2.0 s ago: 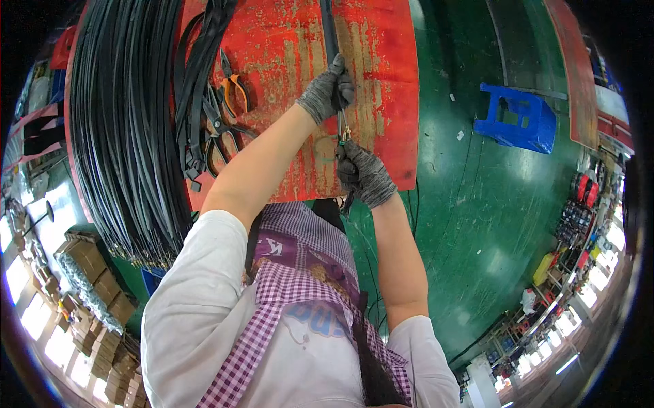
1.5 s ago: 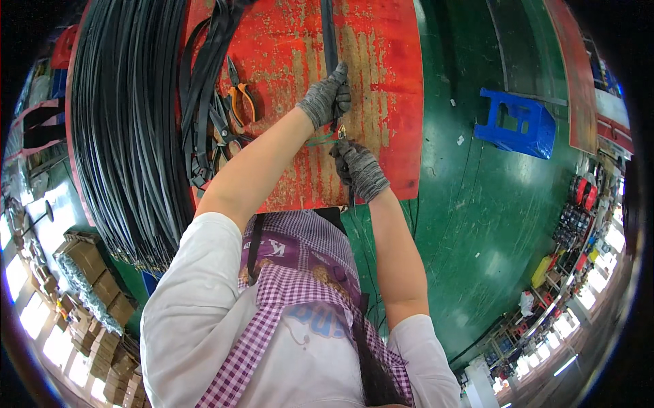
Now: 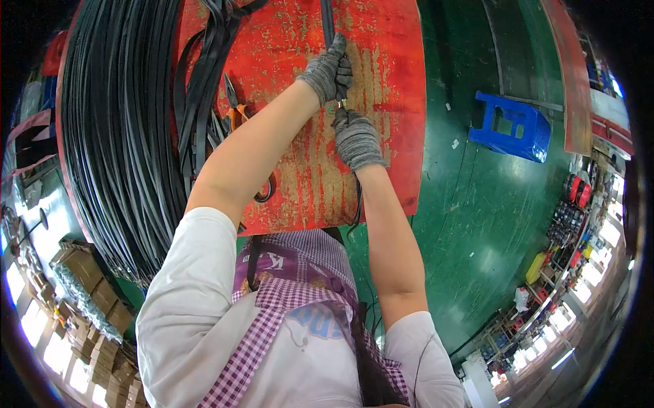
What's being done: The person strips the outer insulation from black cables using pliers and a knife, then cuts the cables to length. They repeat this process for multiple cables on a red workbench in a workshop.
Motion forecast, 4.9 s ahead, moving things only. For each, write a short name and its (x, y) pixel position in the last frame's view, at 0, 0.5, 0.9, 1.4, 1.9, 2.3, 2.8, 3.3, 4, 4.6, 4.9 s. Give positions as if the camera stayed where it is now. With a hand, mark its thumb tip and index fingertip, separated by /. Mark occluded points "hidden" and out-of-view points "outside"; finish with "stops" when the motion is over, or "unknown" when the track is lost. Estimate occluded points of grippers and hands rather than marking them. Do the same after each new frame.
long black cable sleeve: (328, 22) (322, 2) (339, 43) (357, 2) (331, 11) (327, 9) (352, 31) (351, 6) (346, 38) (349, 49) (346, 44)
thin black cable bundle: (359, 199) (336, 177) (354, 201) (361, 167) (357, 161) (354, 178) (370, 187) (372, 150) (360, 189) (355, 198) (356, 193)
orange-handled pliers: (235, 107) (235, 107) (235, 107) (235, 107) (235, 107) (235, 107) (235, 107) (235, 107) (318, 120) (358, 146) (358, 128)
left hand: (342, 37)/(340, 57) (334, 21)/(334, 41) (360, 83)/(361, 99) (377, 30)/(377, 52) (344, 35)/(354, 53) (335, 33)/(347, 53) (357, 108)/(366, 109) (362, 69)/(371, 72) (346, 101)/(351, 90) (352, 106)/(356, 93) (351, 106)/(354, 93)
right hand: (340, 114)/(343, 121) (332, 105)/(322, 120) (355, 134)/(342, 152) (361, 72)/(357, 90) (352, 215)/(349, 215) (360, 227)/(348, 235) (375, 119)/(366, 129) (250, 125)/(263, 108) (333, 152)/(338, 132) (369, 151)/(354, 149) (362, 129)/(355, 131)

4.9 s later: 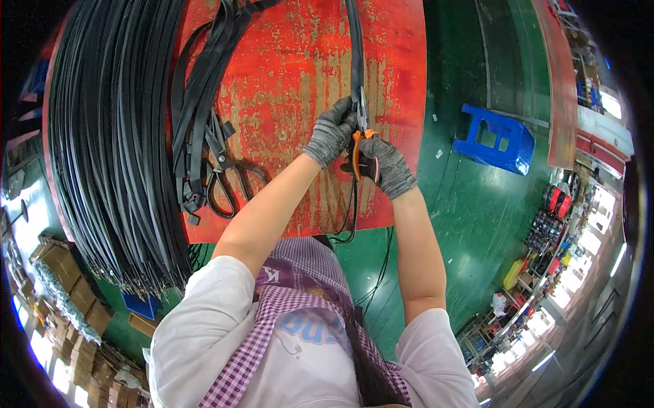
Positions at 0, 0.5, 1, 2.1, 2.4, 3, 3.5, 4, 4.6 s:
long black cable sleeve: (357, 53) (351, 77) (362, 134) (369, 164) (364, 161) (370, 115) (383, 51) (390, 49) (383, 53)
thin black cable bundle: (354, 202) (339, 210) (341, 230) (338, 201) (347, 199) (331, 222) (336, 231) (327, 229) (324, 222)
orange-handled pliers: (364, 139) (358, 176) (358, 228) (364, 217) (361, 218) (359, 213) (350, 203) stops
left hand: (355, 115)/(358, 103) (345, 160)/(347, 146) (329, 254)/(324, 247) (348, 227)/(327, 215) (350, 224)/(338, 219) (328, 261)/(320, 259) (344, 260)/(337, 253) (332, 263)/(325, 258) (323, 249)/(317, 242)
right hand: (366, 140)/(357, 140) (352, 182)/(350, 184) (350, 234)/(349, 235) (358, 211)/(356, 214) (357, 215)/(355, 220) (349, 218)/(351, 215) (345, 208)/(347, 206) (344, 210)/(346, 204) (342, 206)/(347, 199)

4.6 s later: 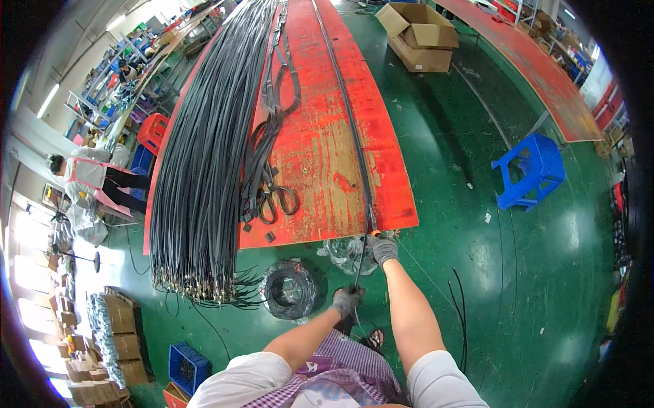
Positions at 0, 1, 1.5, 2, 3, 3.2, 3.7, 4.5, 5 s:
long black cable sleeve: (349, 112) (353, 116) (354, 113) (357, 113) (356, 113) (360, 146) (364, 153) stops
thin black cable bundle: (361, 265) (365, 287) (367, 253) (368, 286) (365, 283) (365, 284) (368, 250) (359, 271) (358, 256)
left hand: (362, 293)/(359, 289) (357, 341)/(361, 338) (368, 285)/(365, 282) (357, 344)/(363, 340) (360, 327)/(361, 327) (361, 334)/(363, 329) (371, 278)/(368, 276) (341, 312)/(340, 309) (354, 285)/(352, 281)

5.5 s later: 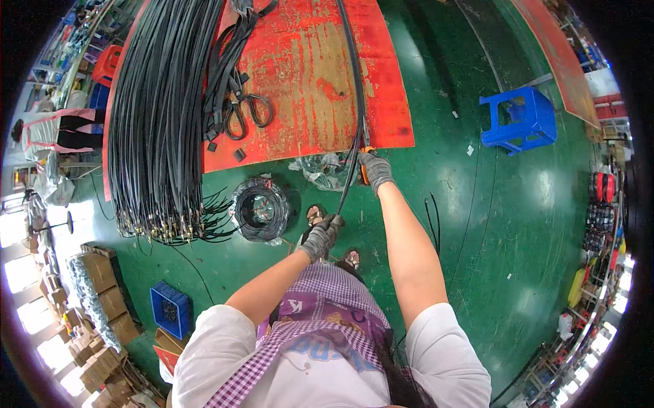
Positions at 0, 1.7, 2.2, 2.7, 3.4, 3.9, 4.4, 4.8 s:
long black cable sleeve: (356, 67) (345, 55) (324, 0) (339, 31) (336, 37) (335, 18) outside outside
thin black cable bundle: (347, 184) (351, 137) (345, 111) (351, 117) (342, 113) (343, 101) (356, 94) (346, 89)
orange-handled pliers: (367, 151) (365, 148) (355, 123) (361, 121) (355, 104) (357, 97) (367, 100) (355, 91)
left hand: (337, 226)/(338, 224) (346, 126)/(342, 123) (345, 96)/(352, 100) (352, 95)/(349, 107) (343, 106)/(345, 111) (342, 99)/(347, 101) (353, 82)/(339, 85) (346, 77)/(343, 85)
right hand: (359, 154)/(361, 160) (358, 153)/(357, 160) (351, 122)/(348, 130) (358, 120)/(358, 130) (348, 106)/(350, 119) (348, 98)/(354, 108) (361, 101)/(362, 111) (350, 91)/(350, 98)

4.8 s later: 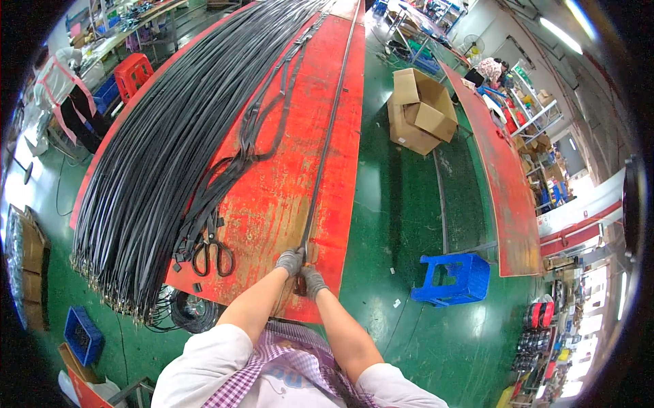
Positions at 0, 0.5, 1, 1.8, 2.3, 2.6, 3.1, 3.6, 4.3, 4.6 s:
long black cable sleeve: (325, 148) (309, 185) (312, 186) (320, 150) (316, 153) (316, 154) (325, 149) (320, 154) (321, 169) (313, 151)
thin black cable bundle: (299, 258) (287, 272) (289, 266) (287, 265) (283, 268) (284, 268) (290, 270) (279, 280) (282, 282) (274, 283)
left hand: (303, 249)/(298, 252) (293, 260)/(294, 257) (292, 258)/(295, 259) (286, 263)/(289, 265) (282, 273)/(285, 274) (282, 270)/(285, 271) (292, 271)/(295, 270) (271, 294)/(275, 295) (264, 309)/(264, 301) (265, 298)/(268, 300)
right hand: (301, 266)/(299, 272) (295, 264)/(294, 270) (297, 263)/(301, 272) (291, 263)/(289, 270) (287, 266)/(289, 271) (288, 264)/(290, 272) (296, 262)/(297, 268) (298, 259)/(296, 263) (292, 257)/(290, 264) (291, 259)/(290, 264)

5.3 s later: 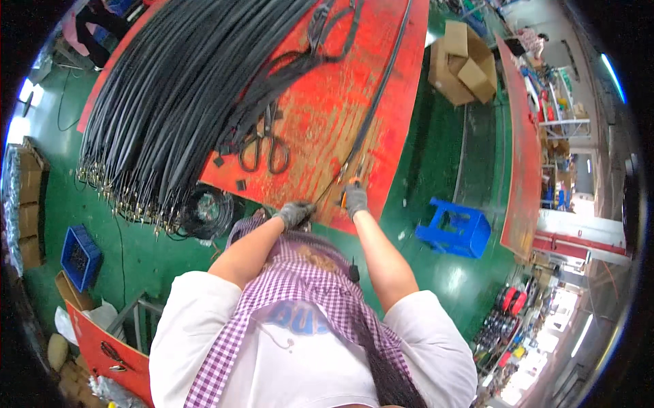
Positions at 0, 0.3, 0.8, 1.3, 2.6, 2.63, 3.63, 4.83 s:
long black cable sleeve: (381, 92) (382, 99) (382, 95) (378, 100) (381, 112) (377, 115) (367, 105) (384, 117)
thin black cable bundle: (327, 189) (324, 197) (328, 189) (333, 185) (327, 204) (323, 208) (320, 203) (345, 198)
orange-handled pliers: (355, 182) (332, 152) (327, 146) stops
large black scissors: (267, 138) (267, 138) (269, 136) (302, 156) (333, 201) (330, 202) (330, 257) (285, 153)
left hand: (313, 208)/(314, 213) (317, 208)/(318, 210) (320, 212)/(321, 213) (327, 202)/(328, 200) (308, 239)/(310, 239) (306, 240)/(309, 240) (298, 237)/(301, 240) (349, 171)/(341, 167)
right hand: (347, 182)/(344, 184) (322, 158)/(334, 161) (261, 162)/(280, 139) (293, 170)/(297, 166) (332, 198)/(327, 206) (331, 197)/(325, 206) (334, 263)/(333, 260) (332, 237)/(332, 230)

